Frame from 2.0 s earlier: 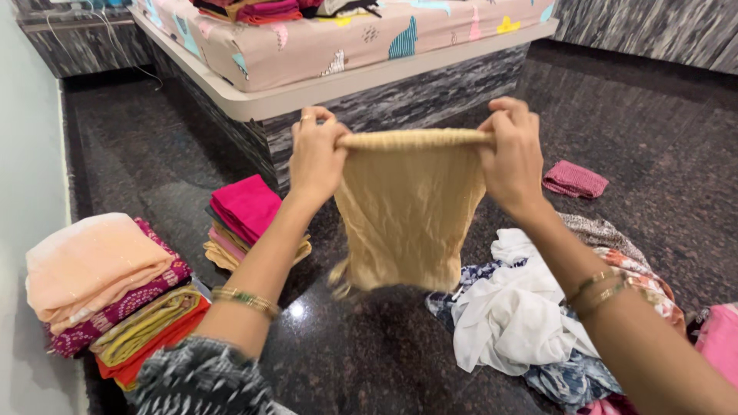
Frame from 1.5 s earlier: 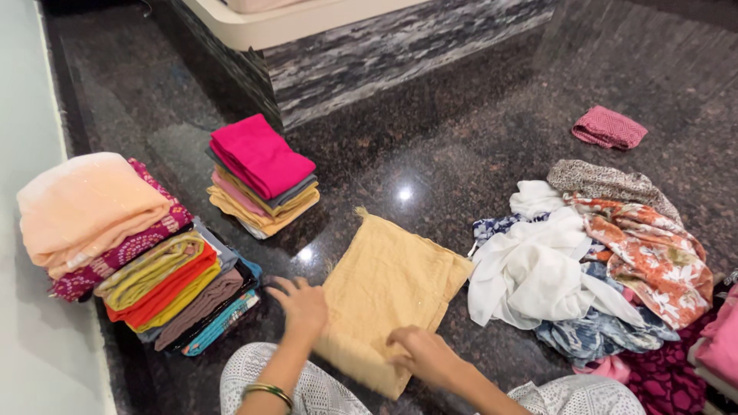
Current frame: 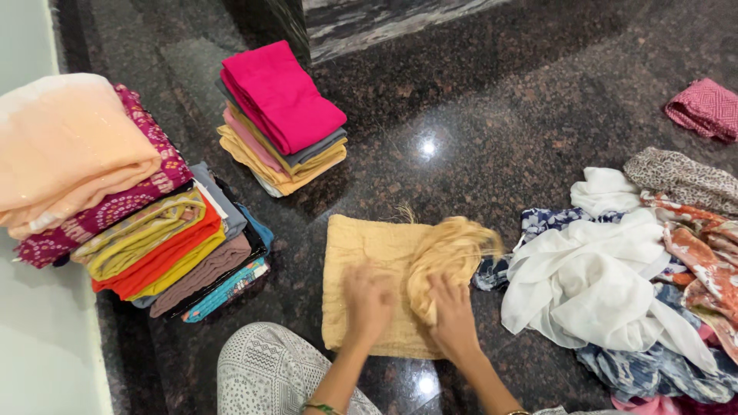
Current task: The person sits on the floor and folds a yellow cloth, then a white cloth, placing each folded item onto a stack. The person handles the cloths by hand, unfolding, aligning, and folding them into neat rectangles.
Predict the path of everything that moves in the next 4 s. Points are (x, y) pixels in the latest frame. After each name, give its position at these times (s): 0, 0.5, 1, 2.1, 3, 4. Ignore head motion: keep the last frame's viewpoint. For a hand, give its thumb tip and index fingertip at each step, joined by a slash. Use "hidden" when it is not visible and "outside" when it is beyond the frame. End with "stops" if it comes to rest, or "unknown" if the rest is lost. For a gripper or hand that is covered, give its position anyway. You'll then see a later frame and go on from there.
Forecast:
yellow cloth: (401, 288) (397, 288) (393, 290) (434, 329) outside (311, 205)
left hand: (388, 292)/(390, 277) (348, 296)/(333, 261) (347, 299)/(345, 259) (431, 287)/(438, 288) (381, 315)/(413, 288) (299, 153)/(310, 143)
right hand: (431, 316)/(429, 286) (459, 294)/(459, 284) (395, 282)/(411, 249) (436, 333)/(428, 310) (392, 364)/(393, 319) (381, 245)/(407, 210)

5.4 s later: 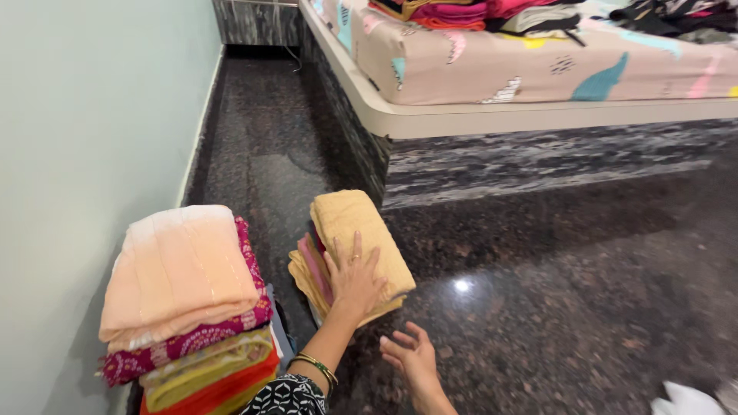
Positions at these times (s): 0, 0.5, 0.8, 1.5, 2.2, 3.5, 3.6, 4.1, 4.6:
yellow cloth: (361, 244) (357, 277) (357, 277) (329, 239) (307, 262) (307, 304) stops
sheer white cloth: (690, 401) (690, 401) (690, 401) (690, 401) (690, 401) (690, 401) (690, 401) outside outside
small stack of folded clothes with magenta piece: (314, 274) (314, 274) (331, 299) (335, 270) (337, 272) (316, 398) stops
left hand: (386, 279)/(376, 244) (410, 377)/(389, 339) (356, 346)/(335, 335) (315, 261)/(313, 264) (337, 291)/(294, 275) outside outside outside outside
right hand: (386, 339)/(407, 324) outside/(433, 395) (461, 356)/(450, 355) (363, 241)/(353, 250) (360, 246)/(339, 260) outside outside outside outside

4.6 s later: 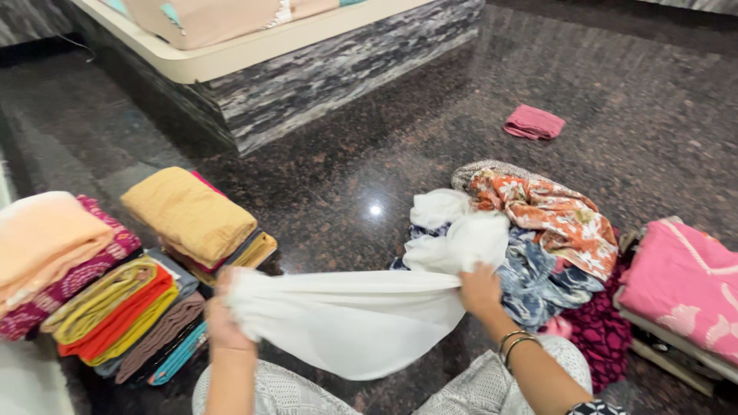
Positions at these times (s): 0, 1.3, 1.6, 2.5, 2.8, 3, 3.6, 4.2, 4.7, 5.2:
sheer white cloth: (381, 309) (339, 288) (382, 316) (398, 334) (378, 318) (374, 306) (387, 256) (364, 134) (336, 240) (380, 301)
left hand: (228, 278)/(240, 276) (269, 258)/(289, 251) (285, 293)/(287, 299) (346, 334)/(341, 321) (333, 298)/(320, 279) (354, 224)/(343, 207) (294, 196)/(285, 176) (165, 100)/(131, 28) (167, 177)/(176, 174) (388, 203)/(390, 188)
right hand: (461, 292)/(459, 273) (429, 277)/(423, 271) (448, 263)/(452, 271) (400, 296)/(389, 286) (366, 227)/(367, 220) (361, 218)/(356, 206) (495, 146)/(481, 145) (560, 28)/outside (519, 105)/(520, 97) (390, 182)/(383, 186)

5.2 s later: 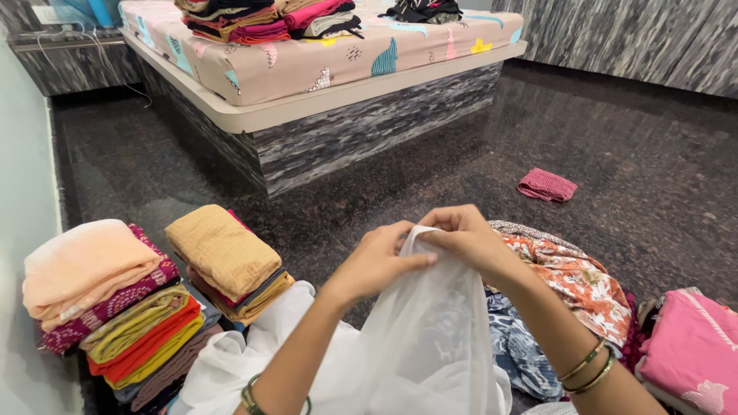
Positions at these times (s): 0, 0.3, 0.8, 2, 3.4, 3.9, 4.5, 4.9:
sheer white cloth: (404, 346) (403, 329) (399, 299) (396, 380) outside outside (373, 403) outside
left hand: (418, 254)/(418, 241) (375, 217)/(386, 214) (269, 226)/(274, 221) (368, 282)/(376, 283) (351, 306)/(348, 305) (408, 357)/(414, 356) (283, 308)/(289, 297) (409, 321)/(418, 345)
right hand: (420, 236)/(413, 239) (454, 260)/(452, 253) (525, 197)/(518, 181) (461, 332)/(439, 319) (423, 401)/(421, 371) (407, 372)/(400, 365) (435, 326)/(436, 325) (426, 334)/(428, 333)

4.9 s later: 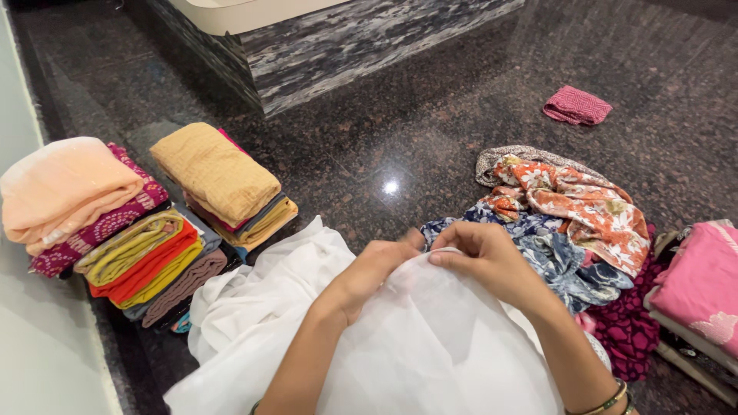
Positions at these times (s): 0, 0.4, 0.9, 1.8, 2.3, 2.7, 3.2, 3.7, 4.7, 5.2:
sheer white cloth: (392, 340) (406, 327) (405, 337) (403, 337) (403, 340) (402, 340) (403, 334) (405, 334) (420, 325) (403, 336)
left hand: (416, 245)/(424, 269) (382, 248)/(384, 257) (430, 257)/(433, 271) (458, 277)/(468, 258) (450, 260)/(463, 252) (457, 282)/(450, 261) (457, 262)/(457, 255) (460, 259)/(463, 249) (365, 245)/(364, 247) (448, 239)/(435, 237)
right hand: (434, 259)/(436, 257) (485, 257)/(488, 254) (462, 257)/(468, 240) (488, 251)/(482, 256) (476, 261)/(472, 265) (485, 255)/(491, 237) (468, 268)/(476, 237) (463, 267)/(459, 259) (575, 204)/(564, 207) (442, 243)/(442, 215)

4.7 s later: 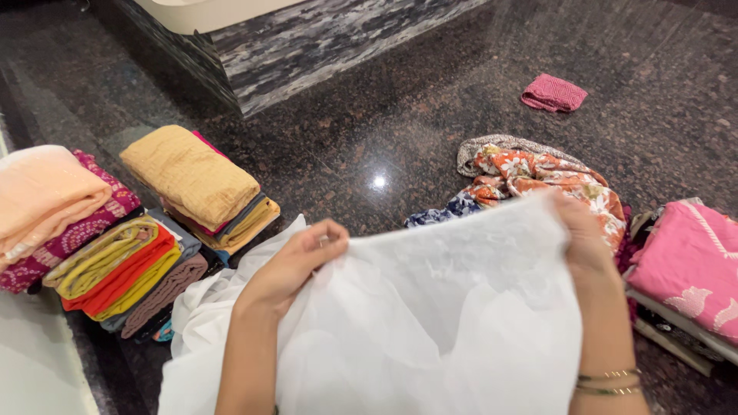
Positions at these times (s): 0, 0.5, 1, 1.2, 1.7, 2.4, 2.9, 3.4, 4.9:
sheer white cloth: (404, 323) (386, 336) (376, 336) (385, 337) (392, 326) (387, 335) (386, 335) (386, 334) (376, 335)
left hand: (344, 245)/(343, 248) (426, 235)/(414, 233) (379, 257)/(375, 259) (333, 289)/(327, 290) (312, 244)/(312, 253) (431, 264)/(433, 264) (431, 270)/(425, 263) (422, 257)/(415, 245) (412, 238)/(418, 213)
right hand: (552, 193)/(542, 196) (421, 239)/(420, 211) (454, 234)/(451, 225) (483, 220)/(482, 213) (491, 223)/(495, 217) (444, 248)/(432, 232) (442, 252)/(439, 261) (461, 229)/(451, 239) (405, 254)/(399, 258)

